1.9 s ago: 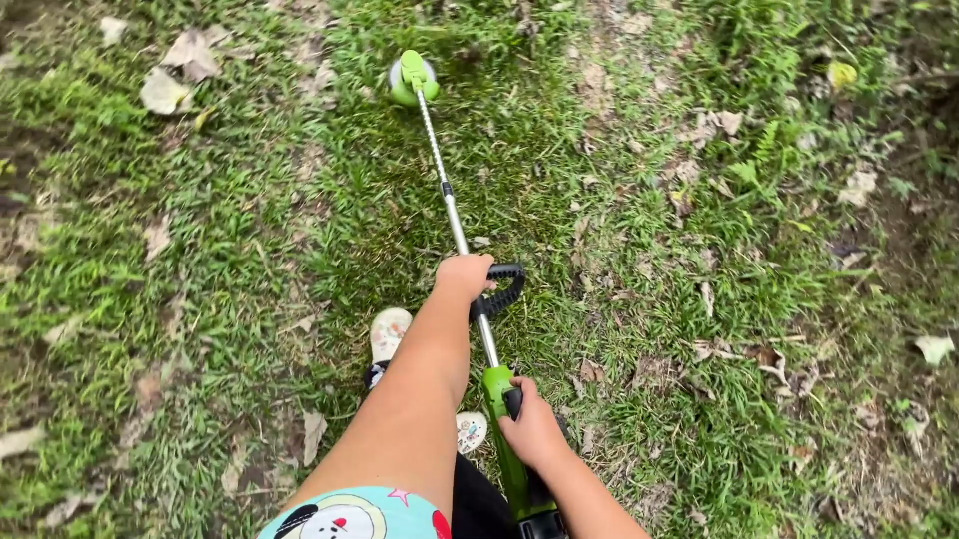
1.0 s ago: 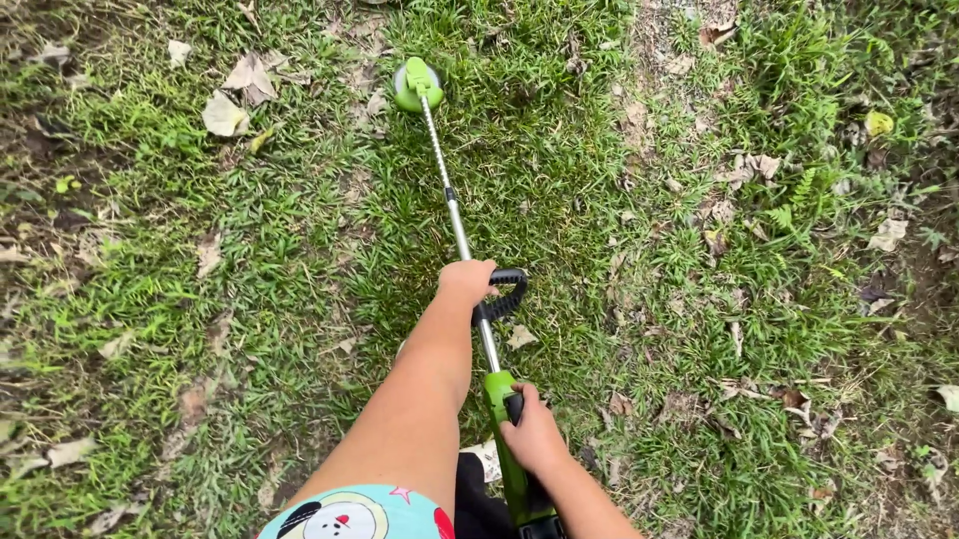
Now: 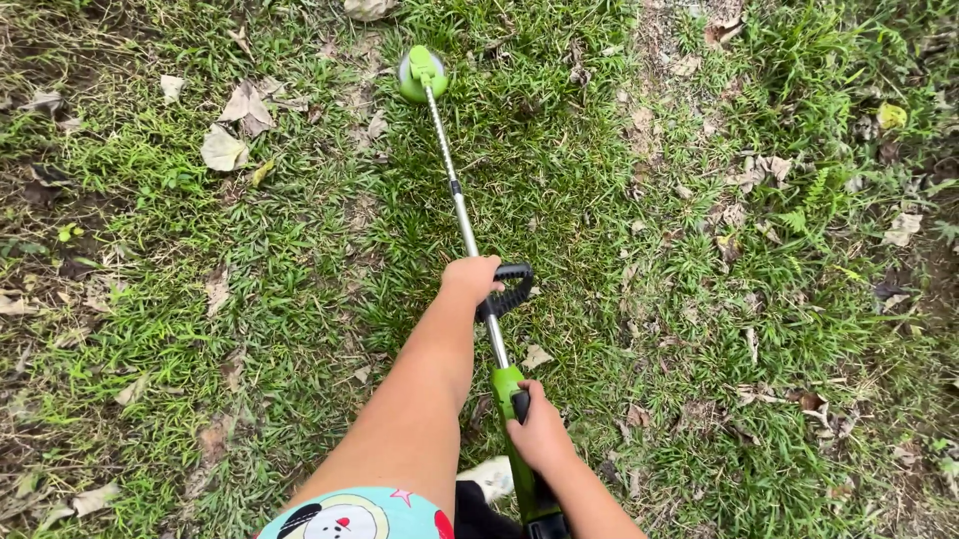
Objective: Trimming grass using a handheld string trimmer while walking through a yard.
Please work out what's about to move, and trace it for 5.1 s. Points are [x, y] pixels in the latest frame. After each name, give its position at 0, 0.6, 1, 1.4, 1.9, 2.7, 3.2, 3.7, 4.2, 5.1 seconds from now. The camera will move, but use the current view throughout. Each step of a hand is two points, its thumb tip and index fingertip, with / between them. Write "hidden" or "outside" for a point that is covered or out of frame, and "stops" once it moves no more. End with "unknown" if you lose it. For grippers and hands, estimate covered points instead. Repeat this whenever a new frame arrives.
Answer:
green string trimmer: [472, 247] [476, 315] [488, 354] [478, 341] [432, 309] [457, 294] [512, 298] [514, 274] [506, 251] [612, 272]
left hand: [501, 295]/[492, 283] [514, 353]/[502, 345] [526, 388]/[510, 381] [512, 379]/[498, 370] [465, 349]/[452, 341] [481, 344]/[470, 332] [526, 349]/[517, 337] [521, 323]/[525, 308] [522, 300]/[512, 290] [622, 322]/[615, 311]
right hand: [512, 423]/[519, 387] [540, 489]/[543, 448] [552, 537]/[553, 491] [529, 525]/[534, 480] [472, 496]/[481, 454] [459, 485]/[477, 445] [485, 483]/[505, 449] [481, 453]/[502, 420] [493, 430]/[511, 398] [592, 442]/[607, 414]

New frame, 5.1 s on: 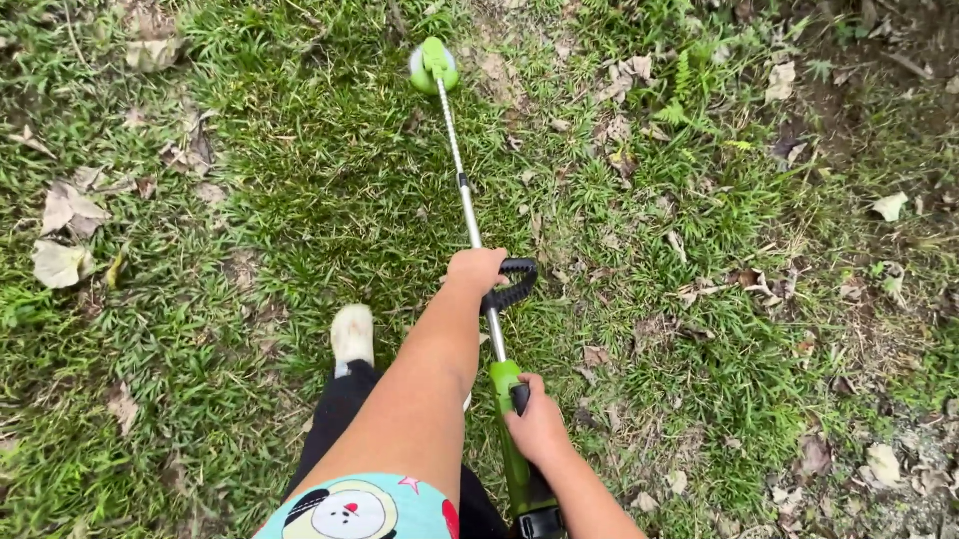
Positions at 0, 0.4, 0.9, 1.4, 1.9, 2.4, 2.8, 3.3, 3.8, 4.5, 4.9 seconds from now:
green string trimmer: [475, 240] [466, 220] [454, 181] [425, 150] [449, 161] [454, 167] [436, 154] [403, 151] [404, 200] [372, 223] [421, 217]
left hand: [505, 285]/[496, 276] [499, 266]/[486, 257] [483, 229]/[472, 222] [458, 200]/[445, 193] [476, 211]/[467, 203] [482, 219]/[469, 210] [467, 204]/[453, 195] [443, 201]/[429, 193] [453, 238]/[439, 232] [425, 261]/[410, 255] [466, 259]/[449, 251]
right hand: [510, 415]/[520, 380] [496, 395]/[507, 361] [473, 355]/[486, 323] [439, 319]/[457, 290] [450, 333]/[466, 306] [456, 338]/[471, 311] [444, 323]/[460, 295] [433, 323]/[447, 292] [471, 370]/[477, 333] [455, 391]/[458, 349] [479, 392]/[484, 356]

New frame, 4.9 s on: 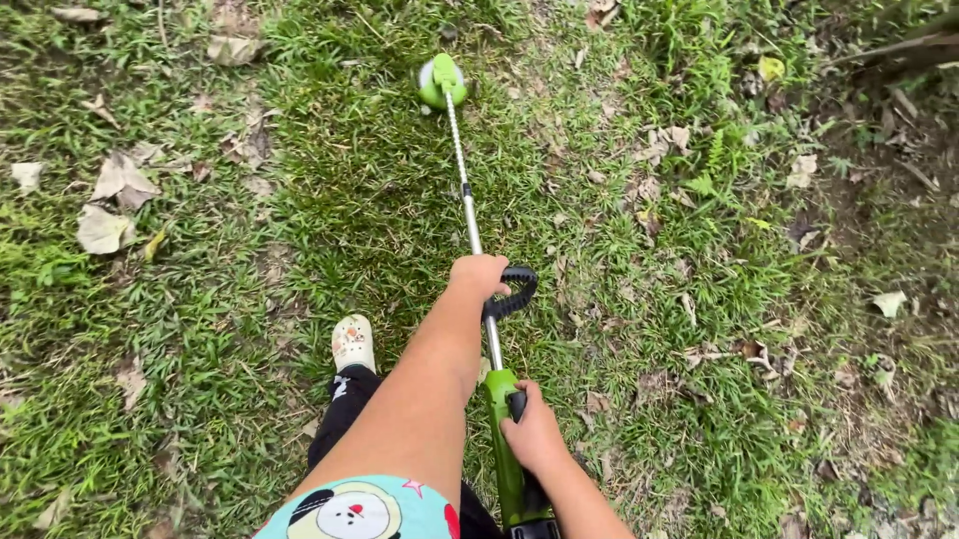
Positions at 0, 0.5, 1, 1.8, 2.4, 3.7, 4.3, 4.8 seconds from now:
green string trimmer: [477, 246] [463, 235] [392, 230] [356, 225] [340, 196] [476, 199] [440, 140] [472, 139]
left hand: [511, 292]/[495, 281] [501, 278]/[485, 269] [442, 270]/[423, 263] [410, 264]/[392, 258] [392, 237]/[374, 231] [511, 247]/[494, 236] [478, 193]/[460, 185] [502, 195]/[485, 184]
right hand: [508, 422]/[515, 388] [495, 407]/[505, 372] [457, 402]/[462, 364] [424, 394]/[431, 353] [404, 363]/[413, 327] [505, 365]/[513, 334] [469, 300]/[480, 274] [477, 300]/[491, 274]

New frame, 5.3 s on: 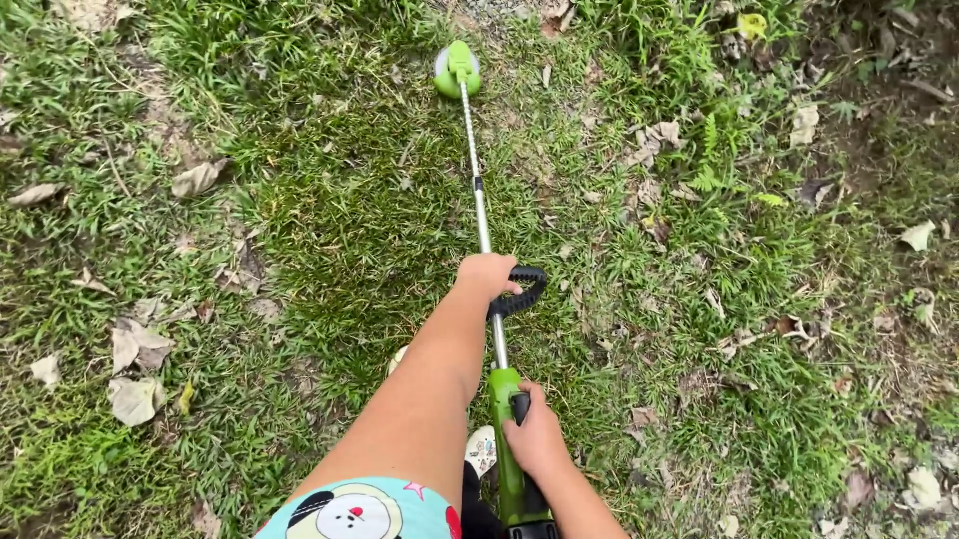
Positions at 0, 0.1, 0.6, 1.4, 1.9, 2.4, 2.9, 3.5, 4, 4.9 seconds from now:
green string trimmer: [485, 244] [483, 239] [447, 210] [423, 172] [384, 198] [328, 233] [337, 258] [419, 271] [435, 257] [356, 293]
left hand: [521, 291]/[504, 278] [519, 287]/[502, 273] [489, 257]/[469, 245] [471, 214]/[453, 207] [443, 229]/[421, 228] [394, 257]/[372, 253] [405, 282]/[384, 278] [475, 308]/[453, 296] [484, 297]/[466, 285] [420, 317]/[399, 310]
right hand: [507, 423]/[518, 387] [506, 418]/[515, 382] [480, 386]/[490, 353] [487, 336]/[493, 304] [487, 349]/[484, 314] [447, 375]/[443, 339] [455, 407]/[452, 363] [502, 439]/[502, 398] [501, 432]/[505, 390] [467, 437]/[467, 396]

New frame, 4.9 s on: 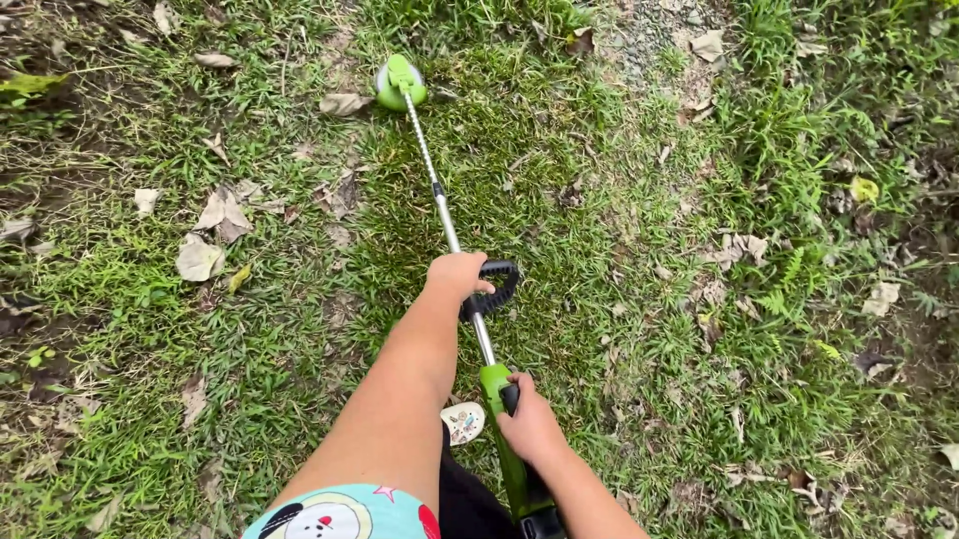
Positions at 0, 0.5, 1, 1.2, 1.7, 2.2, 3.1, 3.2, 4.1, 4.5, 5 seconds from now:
green string trimmer: [454, 244] [446, 210] [420, 154] [414, 138] [449, 141] [496, 146] [547, 140] [556, 144] [575, 118] [556, 71] [512, 41]
left hand: [494, 292]/[477, 279] [482, 262]/[465, 247] [454, 209]/[439, 195] [445, 193]/[433, 183] [476, 197]/[461, 183] [512, 206]/[501, 189] [560, 201]/[551, 187] [571, 203]/[560, 187] [591, 178]/[579, 162] [573, 135]/[560, 118] [535, 103]/[522, 89]
right hand: [496, 413]/[508, 378] [478, 381]/[489, 348] [441, 320]/[455, 292] [435, 304]/[450, 277] [450, 305]/[468, 282] [464, 307]/[484, 285] [522, 299]/[538, 279] [533, 301]/[549, 283] [562, 270]/[576, 252] [543, 221]/[558, 203] [509, 194]/[526, 176]

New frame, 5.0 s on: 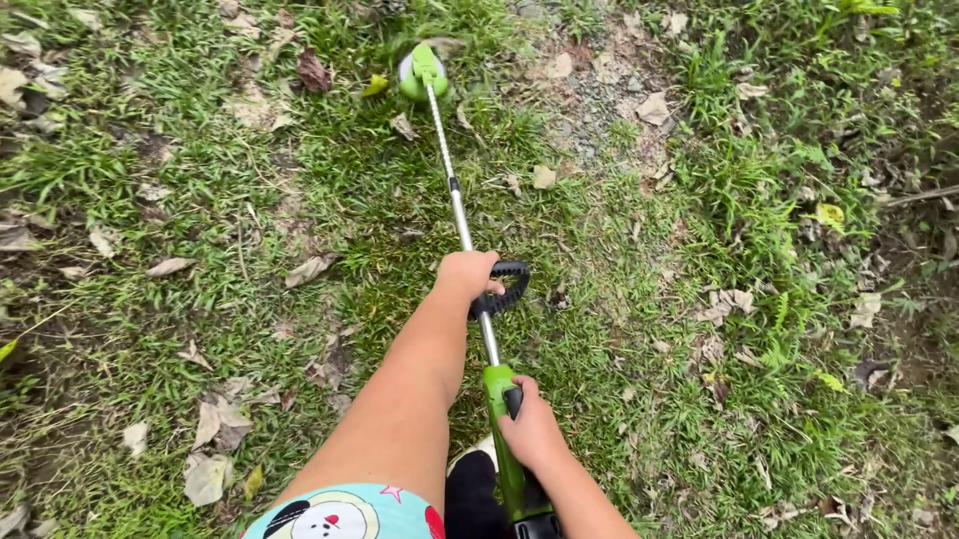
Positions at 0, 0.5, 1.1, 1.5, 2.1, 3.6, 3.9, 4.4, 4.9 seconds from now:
green string trimmer: [466, 241] [421, 260] [485, 326] [509, 336] [468, 332] [374, 245] [385, 225] [463, 207] [537, 192]
left hand: [504, 294]/[487, 278] [468, 310]/[449, 294] [523, 374]/[506, 356] [545, 383]/[527, 366] [511, 375]/[493, 358] [419, 288]/[403, 275] [424, 271]/[417, 255] [501, 252]/[481, 240] [543, 231]/[548, 231]
right hand: [503, 419]/[514, 381] [474, 438]/[484, 396] [529, 507]/[537, 465] [545, 516]/[553, 474] [532, 509]/[536, 463] [439, 410]/[444, 372] [451, 390]/[456, 353] [520, 371]/[525, 336] [583, 361]/[586, 326]

